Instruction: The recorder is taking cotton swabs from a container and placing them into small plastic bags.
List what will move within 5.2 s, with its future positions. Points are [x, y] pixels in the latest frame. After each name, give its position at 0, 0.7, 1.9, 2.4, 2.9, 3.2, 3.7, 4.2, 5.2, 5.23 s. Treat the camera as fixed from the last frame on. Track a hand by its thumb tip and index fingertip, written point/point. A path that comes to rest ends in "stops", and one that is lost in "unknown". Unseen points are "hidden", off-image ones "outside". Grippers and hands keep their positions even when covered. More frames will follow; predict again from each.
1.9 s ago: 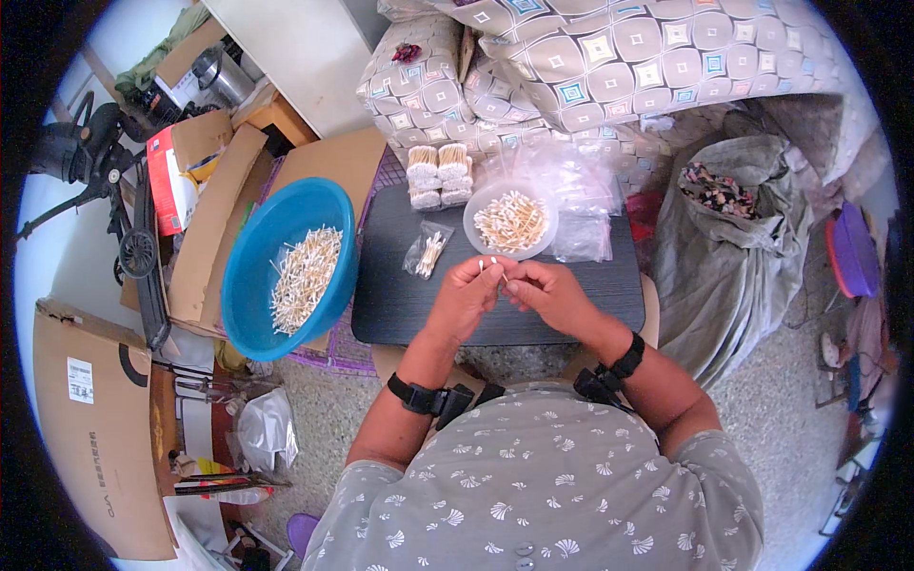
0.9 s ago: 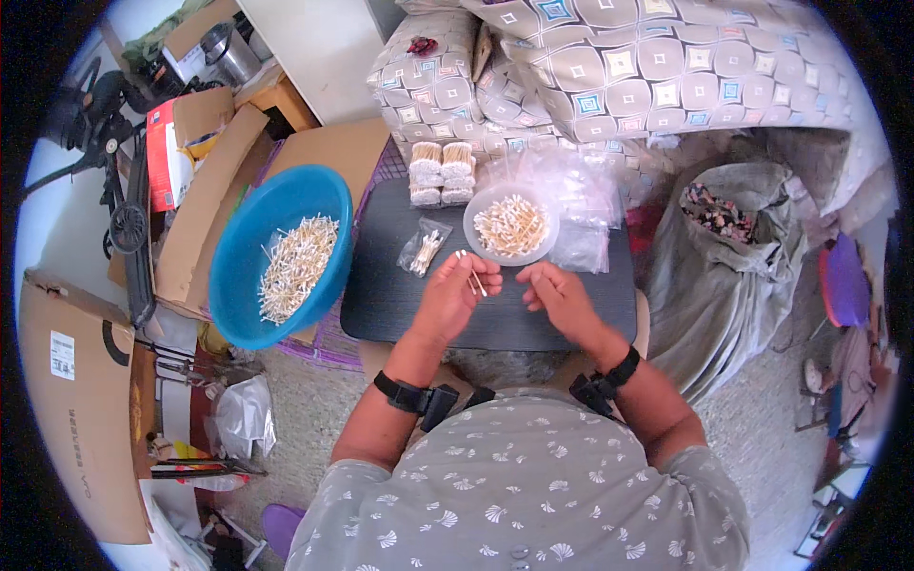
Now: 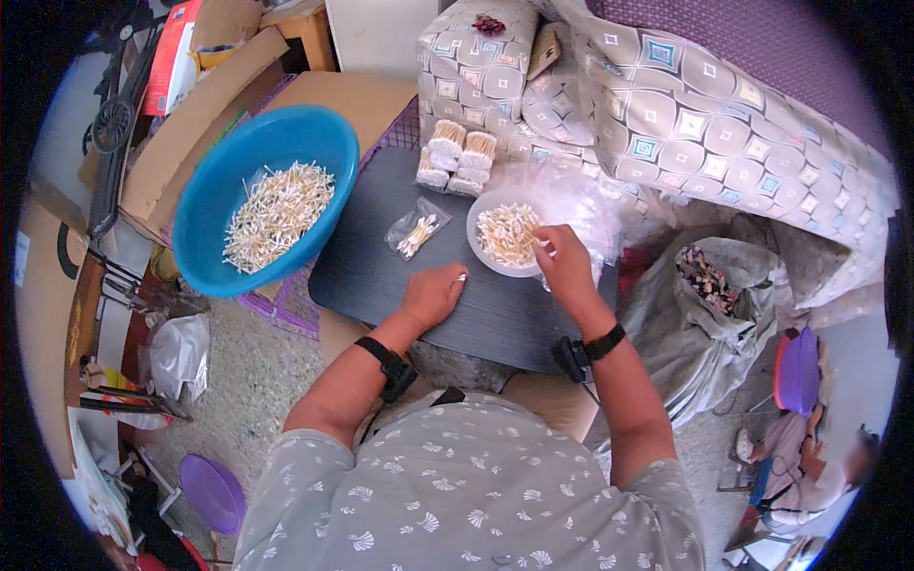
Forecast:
small bunch of cotton swabs: [461, 278] [463, 277] [478, 281] [473, 280] [478, 286] [482, 282] [481, 281] [486, 282] [460, 279] [460, 279]
wooden cotton swab: hidden [551, 248] [502, 287] [505, 289] [515, 295] [504, 294] [500, 291] [498, 299] hidden hidden
left hand: [460, 280]/[461, 274] [462, 280]/[463, 273] [504, 292]/[509, 289] [499, 287]/[505, 284] [502, 290]/[503, 294] [504, 288]/[514, 287] [502, 285]/[510, 290] [498, 282]/[507, 297] [458, 280]/[462, 276] [459, 281]/[462, 276]
right hand: [539, 250]/[538, 237] [554, 241]/[556, 239] [508, 305]/[503, 302] [517, 300]/[513, 299] [516, 298]/[514, 299] [503, 307]/[506, 308] [503, 310]/[507, 311] [499, 309]/[502, 308] [546, 247]/[549, 232] [546, 243]/[549, 228]

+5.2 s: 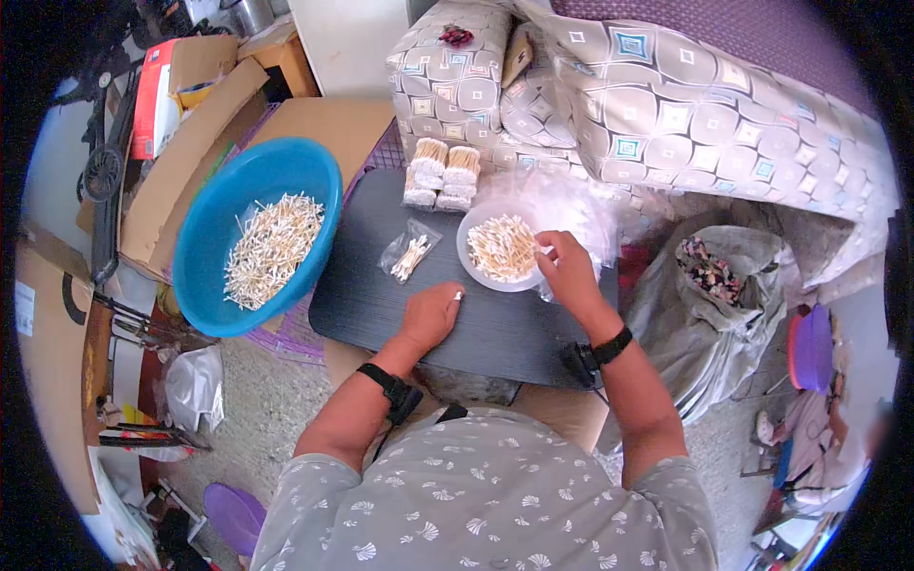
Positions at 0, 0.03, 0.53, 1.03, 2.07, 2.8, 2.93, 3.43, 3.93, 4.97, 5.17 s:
small bunch of cotton swabs: [457, 295] [457, 295] [461, 297] [460, 290] [465, 300] [472, 309] [466, 300] [477, 310] [487, 304] hidden hidden
wooden cotton swab: hidden hidden hidden [563, 264] [502, 309] [522, 310] [517, 316] [505, 310] [498, 305] hidden hidden
left hand: [456, 297]/[459, 292] [456, 297]/[459, 292] [459, 301]/[462, 293] [460, 295]/[461, 288] [498, 308]/[505, 301] [501, 313]/[502, 317] [494, 304]/[499, 303] [509, 315]/[515, 314] [505, 310]/[506, 322] outside outside
right hand: [540, 255]/[542, 240] [540, 252]/[541, 236] [535, 228]/[537, 225] [562, 254]/[565, 251] [510, 320]/[505, 317] [518, 317]/[512, 315] [516, 319]/[509, 320] [502, 331]/[506, 330] [502, 328]/[509, 314] unknown

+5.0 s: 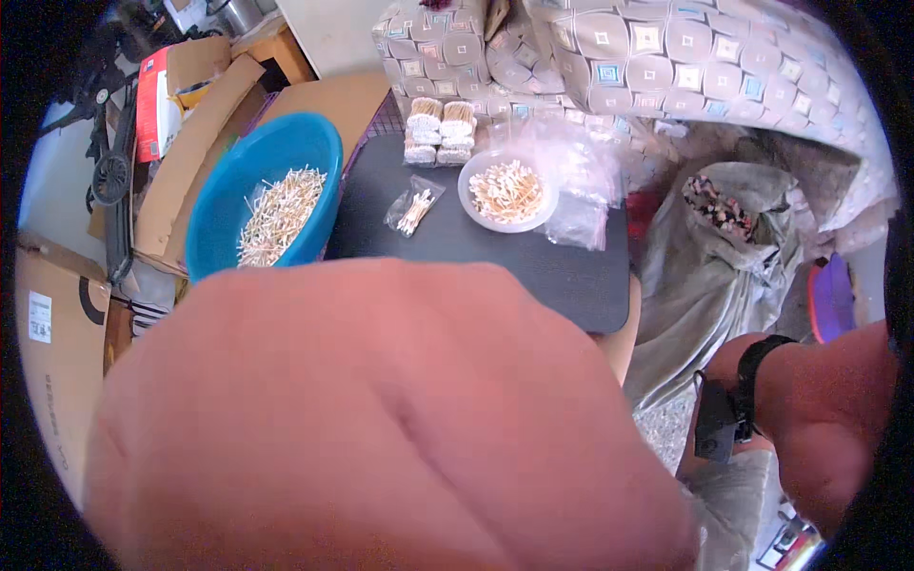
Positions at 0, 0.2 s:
left hand: outside [263, 561]/[275, 558]

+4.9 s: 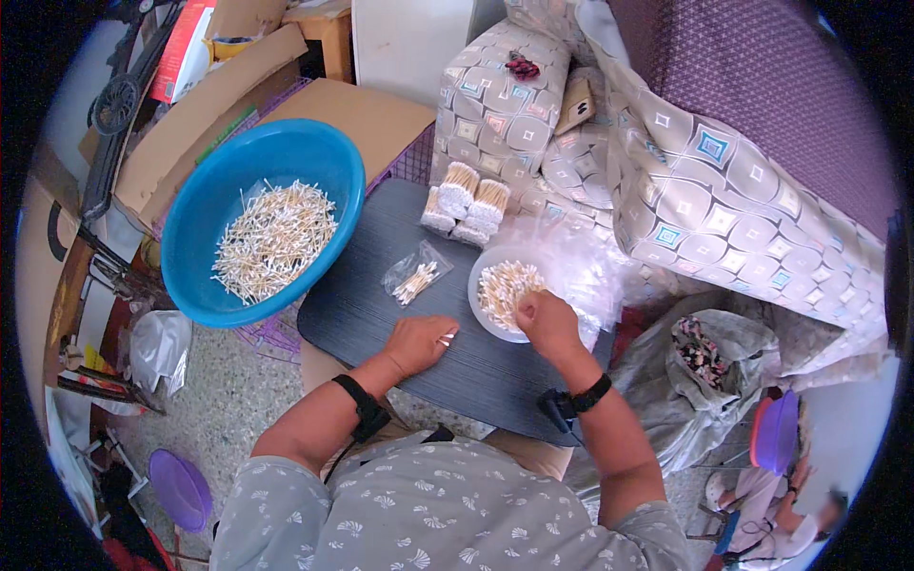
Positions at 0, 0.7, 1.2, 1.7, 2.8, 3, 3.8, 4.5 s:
small bunch of cotton swabs: [447, 340] [428, 316] [485, 323] [475, 339] [471, 343] [470, 343] [466, 340] [478, 351]
wooden cotton swab: hidden [516, 327] [505, 370] [500, 381] [507, 362] [507, 362] [506, 356] [515, 348]
left hand: [452, 333]/[453, 328] [442, 313]/[445, 307] [513, 326]/[521, 344] [504, 353]/[509, 356] [505, 352]/[510, 357] [505, 353]/[510, 355] [504, 350]/[510, 345] [507, 364]/[507, 365]
right hand: [518, 313]/[525, 314] [523, 324]/[521, 325] [508, 369]/[501, 369] [503, 379]/[501, 375] [502, 378]/[509, 375] [503, 376]/[512, 375] [510, 371]/[512, 371] [519, 369]/[521, 362]

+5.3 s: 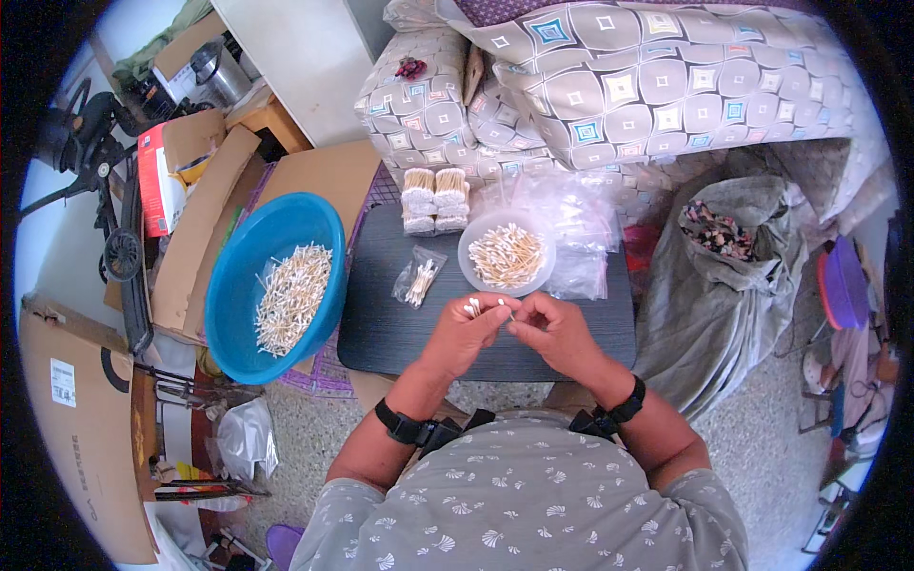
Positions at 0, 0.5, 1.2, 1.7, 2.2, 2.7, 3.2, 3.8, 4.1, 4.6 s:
small bunch of cotton swabs: [471, 308] [472, 309] [488, 304] [475, 300] [447, 288] [465, 306] [471, 305] [472, 302] [472, 301] [443, 280]
wooden cotton swab: hidden hidden hidden hidden hidden hidden hidden hidden [534, 253] [531, 288]
left hand: [506, 307]/[515, 306] [506, 308]/[515, 305] [506, 308]/[520, 298] [487, 297]/[505, 304] [457, 289]/[466, 295] [465, 306]/[468, 300] [470, 308]/[470, 297] [470, 306]/[472, 295] [467, 305]/[470, 296] [465, 278]/[474, 272]
right hand: [514, 328]/[522, 324] [517, 326]/[520, 324] [510, 330]/[513, 325] [521, 318]/[520, 312] [522, 486]/[483, 485] [538, 457]/[511, 456] [537, 265]/[536, 259] [532, 257]/[542, 257] [541, 250]/[545, 248] [530, 291]/[532, 293]

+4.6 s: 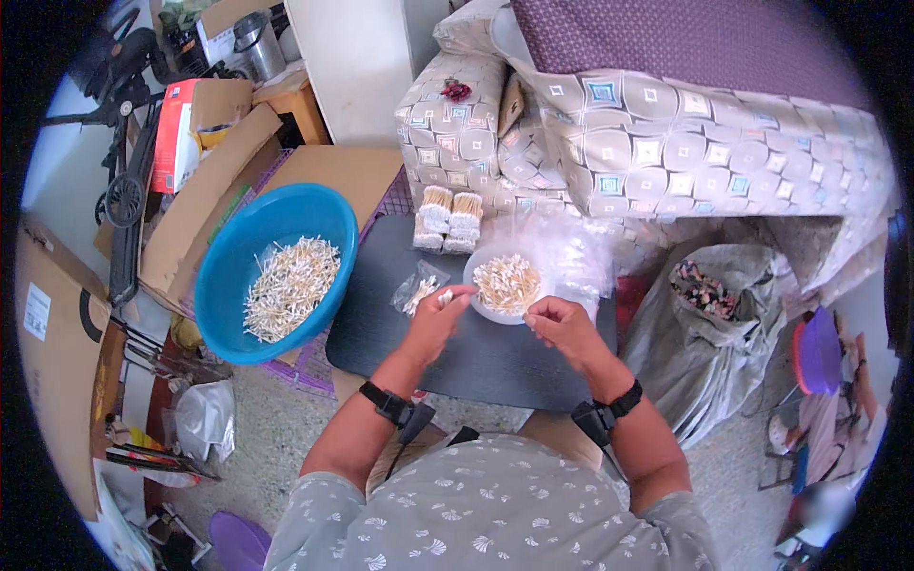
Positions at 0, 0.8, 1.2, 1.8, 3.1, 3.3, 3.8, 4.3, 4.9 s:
small bunch of cotton swabs: [444, 297] [479, 324] [477, 328] [486, 340] [474, 314] [449, 306] [455, 318] [464, 320] [464, 320]
wooden cotton swab: [528, 317] [508, 335] [509, 325] [523, 331] [490, 337] hidden hidden hidden hidden
left hand: [466, 298]/[474, 294] [505, 329]/[515, 326] [501, 331]/[508, 333] [510, 344]/[508, 352] [491, 317]/[499, 331] [460, 303]/[473, 316] [454, 319]/[456, 316] [458, 322]/[461, 316] [460, 327]/[462, 315]
right hand: [527, 319]/[528, 322] [516, 342]/[510, 344] [522, 339]/[523, 336] [523, 338]/[525, 337] [543, 360]/[544, 351] [716, 502]/[701, 506] [738, 483]/[709, 506] [533, 277]/[532, 263] [517, 283]/[517, 271]

